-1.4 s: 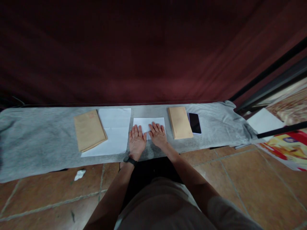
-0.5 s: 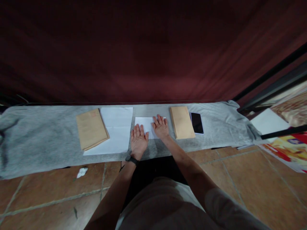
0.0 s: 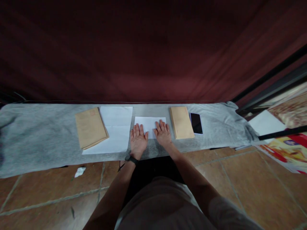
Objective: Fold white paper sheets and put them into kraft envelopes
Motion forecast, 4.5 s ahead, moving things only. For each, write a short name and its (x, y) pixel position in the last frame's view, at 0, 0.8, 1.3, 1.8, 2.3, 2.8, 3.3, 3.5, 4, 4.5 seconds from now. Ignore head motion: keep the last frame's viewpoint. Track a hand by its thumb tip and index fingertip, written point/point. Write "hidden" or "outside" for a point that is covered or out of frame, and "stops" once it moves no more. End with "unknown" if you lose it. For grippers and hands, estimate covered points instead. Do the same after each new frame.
folded white paper sheet: (151, 127) (151, 127) (151, 127) (151, 127) (152, 126) (151, 127) (151, 127) (151, 126) (150, 108) (155, 125)
left hand: (147, 133)/(141, 125) (147, 133)/(141, 125) (146, 134)/(141, 126) (144, 133)/(138, 126) (139, 128)/(137, 125) (147, 133)/(146, 139) (148, 134)/(148, 139) (149, 132)/(149, 138) (148, 125)/(148, 127) (160, 138)/(161, 140)
right hand: (155, 130)/(156, 123) (157, 141)/(158, 132) (158, 144)/(160, 135) (158, 144)/(161, 135) (158, 144)/(161, 135) (158, 144)/(161, 135) (158, 144)/(161, 135) (158, 145)/(160, 135) (150, 145)/(146, 140) (165, 143)/(160, 144)

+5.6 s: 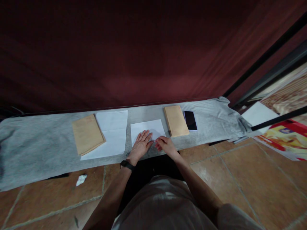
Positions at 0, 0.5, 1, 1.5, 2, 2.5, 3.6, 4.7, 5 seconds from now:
left hand: (152, 143)/(152, 135) (143, 143)/(145, 137) (149, 131)/(147, 124) (142, 134)/(139, 126) (142, 134)/(139, 126) (142, 134)/(139, 126) (144, 152)/(139, 142) (147, 150)/(145, 140) (147, 145)/(143, 137)
right hand: (157, 139)/(155, 142) (148, 135)/(148, 128) (149, 135)/(148, 127) (144, 130)/(145, 125) (153, 129)/(156, 122) (150, 140)/(150, 132) (158, 149)/(161, 138) (156, 145)/(157, 135) (157, 146)/(158, 135)

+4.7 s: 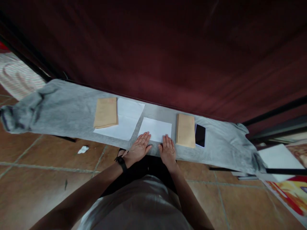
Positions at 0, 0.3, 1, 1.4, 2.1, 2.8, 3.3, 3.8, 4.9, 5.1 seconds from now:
left hand: (150, 146)/(151, 136) (152, 141)/(151, 133) (156, 129)/(156, 122) (153, 125)/(152, 118) (152, 141)/(154, 133) (152, 141)/(153, 132) (152, 141)/(152, 132) (151, 141)/(153, 132) (154, 148)/(154, 138) (159, 151)/(160, 141)
right hand: (160, 145)/(164, 137) (160, 146)/(165, 137) (160, 145)/(165, 137) (160, 145)/(165, 137) (160, 136)/(160, 132) (155, 128)/(157, 122) (161, 130)/(165, 124) (152, 142)/(155, 135) (162, 151)/(166, 142) (163, 150)/(166, 142)

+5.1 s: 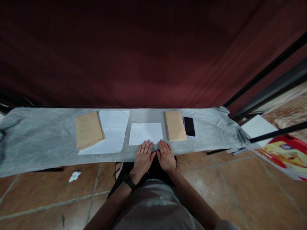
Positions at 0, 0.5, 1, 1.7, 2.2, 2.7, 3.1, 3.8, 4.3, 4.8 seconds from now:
left hand: (153, 153)/(152, 143) (144, 152)/(139, 142) (143, 154)/(144, 143) (142, 153)/(136, 143) (152, 148)/(148, 140) (153, 141)/(149, 132) (152, 136)/(148, 128) (148, 135)/(147, 127) (147, 135)/(147, 128) (144, 138)/(141, 129)
right hand: (158, 152)/(159, 143) (158, 151)/(159, 143) (145, 153)/(145, 144) (158, 152)/(158, 142) (158, 152)/(159, 142) (158, 152)/(159, 142) (158, 152)/(159, 142) (150, 137)/(151, 130) (148, 134)/(148, 128) (151, 135)/(152, 128)

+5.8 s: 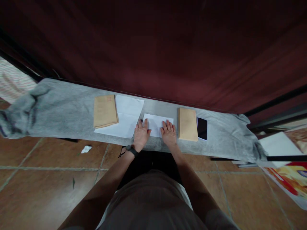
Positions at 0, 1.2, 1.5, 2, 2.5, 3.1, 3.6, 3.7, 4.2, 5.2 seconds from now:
left hand: (149, 130)/(146, 120) (142, 143)/(146, 132) (141, 144)/(151, 139) (146, 137)/(147, 136) (148, 129)/(147, 130) (149, 124)/(146, 125) (150, 123)/(146, 123) stops
right hand: (162, 129)/(163, 122) (162, 139)/(158, 139) (164, 142)/(159, 138) (166, 140)/(165, 139) (167, 133)/(169, 127) (167, 129)/(169, 125) (167, 128)/(168, 124) (164, 128)/(165, 124) (157, 131)/(159, 125) (157, 131)/(159, 124)

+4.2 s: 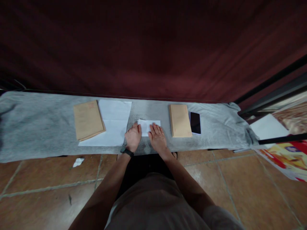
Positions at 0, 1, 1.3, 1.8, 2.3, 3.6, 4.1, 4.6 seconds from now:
left hand: (140, 126)/(137, 127) (139, 128)/(138, 125) (149, 134)/(148, 127) (150, 138)/(147, 129) (145, 138)/(141, 128) (144, 137)/(141, 127) (155, 142)/(153, 133) (150, 143)/(145, 132)
right hand: (149, 134)/(151, 126) (149, 133)/(150, 125) (150, 134)/(151, 125) (150, 134)/(150, 125) (152, 133)/(154, 125) (154, 140)/(156, 131) (156, 141)/(155, 131) (157, 143)/(160, 133)

